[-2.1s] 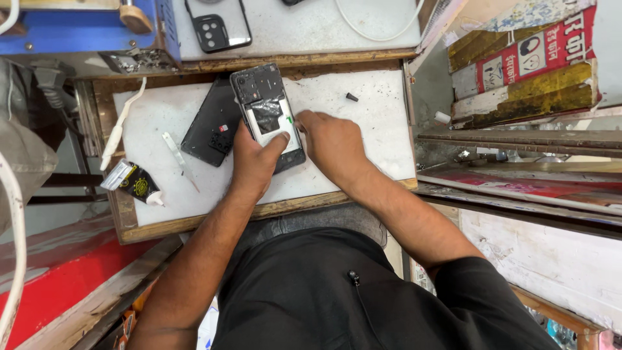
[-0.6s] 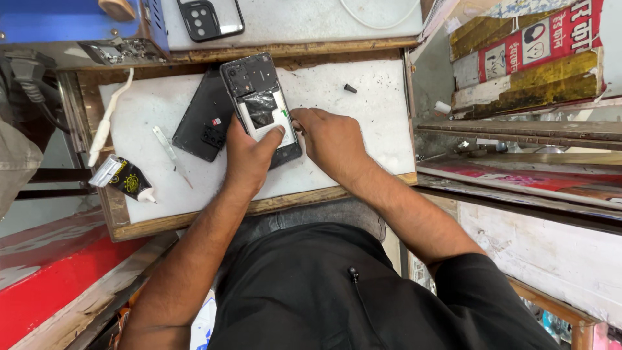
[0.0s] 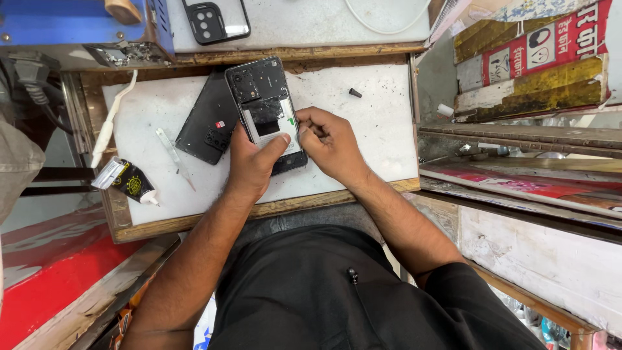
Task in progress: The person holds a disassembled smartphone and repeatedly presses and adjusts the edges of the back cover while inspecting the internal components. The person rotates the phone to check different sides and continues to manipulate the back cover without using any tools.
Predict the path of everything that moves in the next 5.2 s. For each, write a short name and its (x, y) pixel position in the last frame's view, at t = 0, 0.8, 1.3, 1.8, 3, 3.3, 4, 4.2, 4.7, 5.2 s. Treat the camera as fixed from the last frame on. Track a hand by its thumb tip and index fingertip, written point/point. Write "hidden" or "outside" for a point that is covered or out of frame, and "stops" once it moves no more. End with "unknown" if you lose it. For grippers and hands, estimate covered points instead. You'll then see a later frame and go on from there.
right hand: (303, 130)/(292, 122) (302, 135)/(286, 120) (306, 149)/(286, 111) (302, 133)/(284, 115) (307, 151)/(285, 109) (300, 130)/(285, 114) (306, 137)/(292, 113) (304, 133)/(291, 113) (308, 144)/(292, 110) (308, 153)/(293, 110)

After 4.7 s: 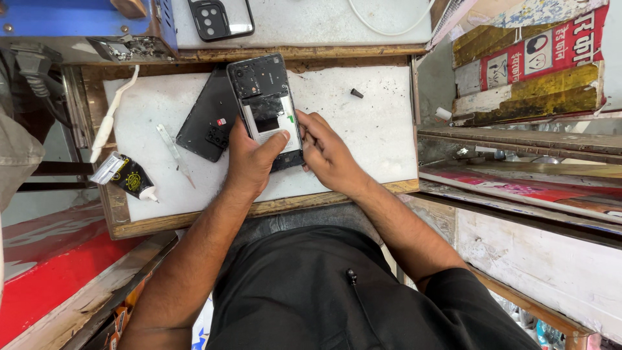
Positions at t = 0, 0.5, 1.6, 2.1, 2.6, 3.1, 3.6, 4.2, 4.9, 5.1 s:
black smartphone with exposed internals: (265, 113) (267, 114) (263, 109) (270, 115) (277, 118) (279, 117) (278, 115) (277, 115) (267, 114) (267, 115)
left hand: (285, 135)/(275, 108) (285, 136)/(277, 108) (282, 133)/(271, 101) (286, 139)/(280, 108) (293, 143)/(287, 115) (293, 141)/(287, 112) (292, 139)/(285, 110) (292, 139)/(284, 109) (283, 137)/(275, 108) (282, 140)/(277, 111)
right hand: (307, 145)/(292, 111) (307, 154)/(293, 111) (322, 141)/(316, 139) (310, 149)/(305, 123) (311, 137)/(307, 127) (308, 134)/(305, 126) (308, 133)/(304, 126) (309, 127)/(306, 127) (315, 165)/(304, 139) (324, 138)/(316, 142)

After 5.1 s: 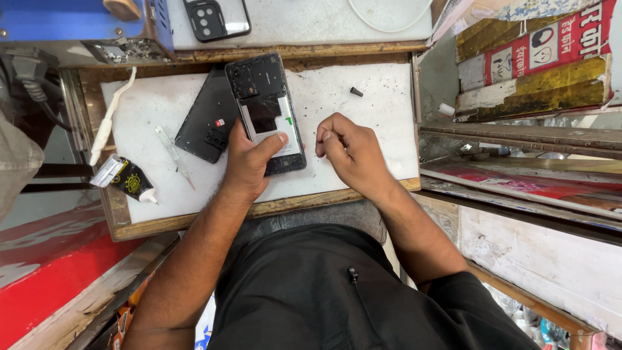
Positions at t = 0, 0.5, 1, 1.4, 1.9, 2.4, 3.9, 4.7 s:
black smartphone with exposed internals: (266, 114) (272, 119) (274, 118) (285, 123) (290, 126) stops
left hand: (282, 138)/(276, 109) (291, 143)/(282, 116) (291, 143)/(284, 115) (296, 148)/(291, 121) (302, 151)/(296, 124) (302, 148)/(296, 122) (303, 150)/(298, 123) (304, 152)/(301, 124)
right hand: (324, 135)/(316, 140) (306, 134)/(303, 113) (308, 132)/(304, 110) (321, 108)/(312, 92) (321, 96)/(318, 71) (319, 92)/(316, 68) (320, 97)/(310, 67) (316, 88)/(306, 72)

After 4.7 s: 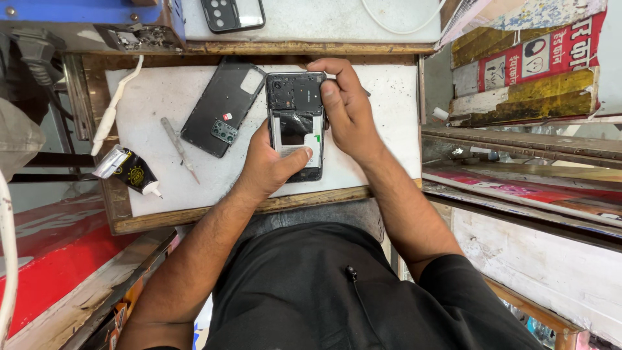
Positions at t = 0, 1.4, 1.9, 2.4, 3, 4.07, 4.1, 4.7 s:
right hand: (323, 86)/(313, 70) (323, 85)/(312, 72) (327, 78)/(315, 75) (327, 90)/(318, 76) (326, 92)/(318, 78) (328, 100)/(318, 72) (328, 98)/(318, 73) (330, 99)/(333, 95)

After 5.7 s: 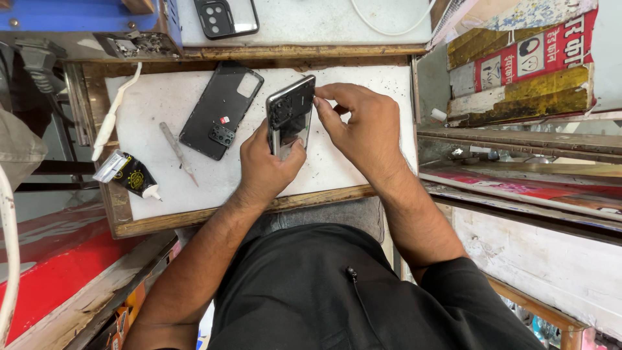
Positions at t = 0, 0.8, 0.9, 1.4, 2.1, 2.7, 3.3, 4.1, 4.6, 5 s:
black smartphone with exposed internals: (290, 119) (281, 112) (287, 116) (286, 120) (292, 123) (285, 120) (289, 131) (296, 137) stops
left hand: (298, 143)/(291, 122) (293, 137)/(283, 119) (298, 141)/(289, 121) (297, 145)/(290, 124) (296, 143)/(287, 130) (297, 145)/(290, 124) (301, 157)/(298, 130) (304, 163)/(307, 128) (306, 164)/(307, 137) (305, 161)/(305, 137)
right hand: (316, 99)/(318, 88) (338, 129)/(335, 129) (360, 105)/(355, 111) (319, 108)/(318, 94) (321, 108)/(323, 109) (326, 115)/(325, 102) (317, 119)/(309, 91) (330, 111)/(323, 73) (333, 99)/(324, 82) (334, 101)/(322, 81)

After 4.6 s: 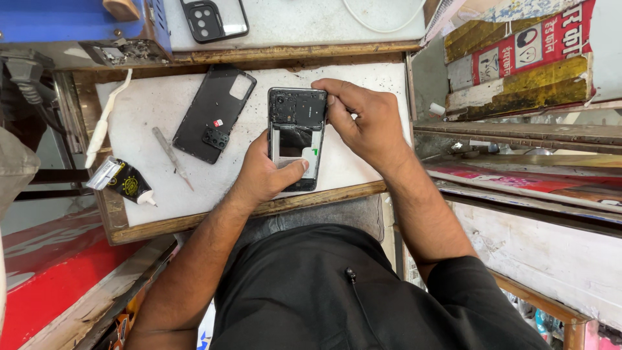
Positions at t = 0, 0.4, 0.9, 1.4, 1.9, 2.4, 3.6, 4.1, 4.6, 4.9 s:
black smartphone with exposed internals: (295, 138) (293, 136) (291, 134) (292, 133) (293, 135) (295, 137) (283, 123) (290, 129) (297, 134) (301, 134)
left hand: (303, 164)/(302, 137) (302, 161)/(301, 137) (301, 160)/(300, 136) (299, 158)/(299, 135) (301, 159)/(300, 135) (304, 161)/(303, 135) (293, 143)/(284, 119) (300, 153)/(297, 128) (304, 156)/(303, 133) (304, 156)/(303, 132)
right hand: (327, 99)/(317, 81) (328, 100)/(315, 80) (327, 102)/(316, 81) (326, 100)/(314, 81) (327, 95)/(314, 80) (329, 91)/(315, 84) (322, 86)/(324, 87) (326, 88)/(319, 63) (320, 94)/(319, 83) (326, 90)/(318, 83)

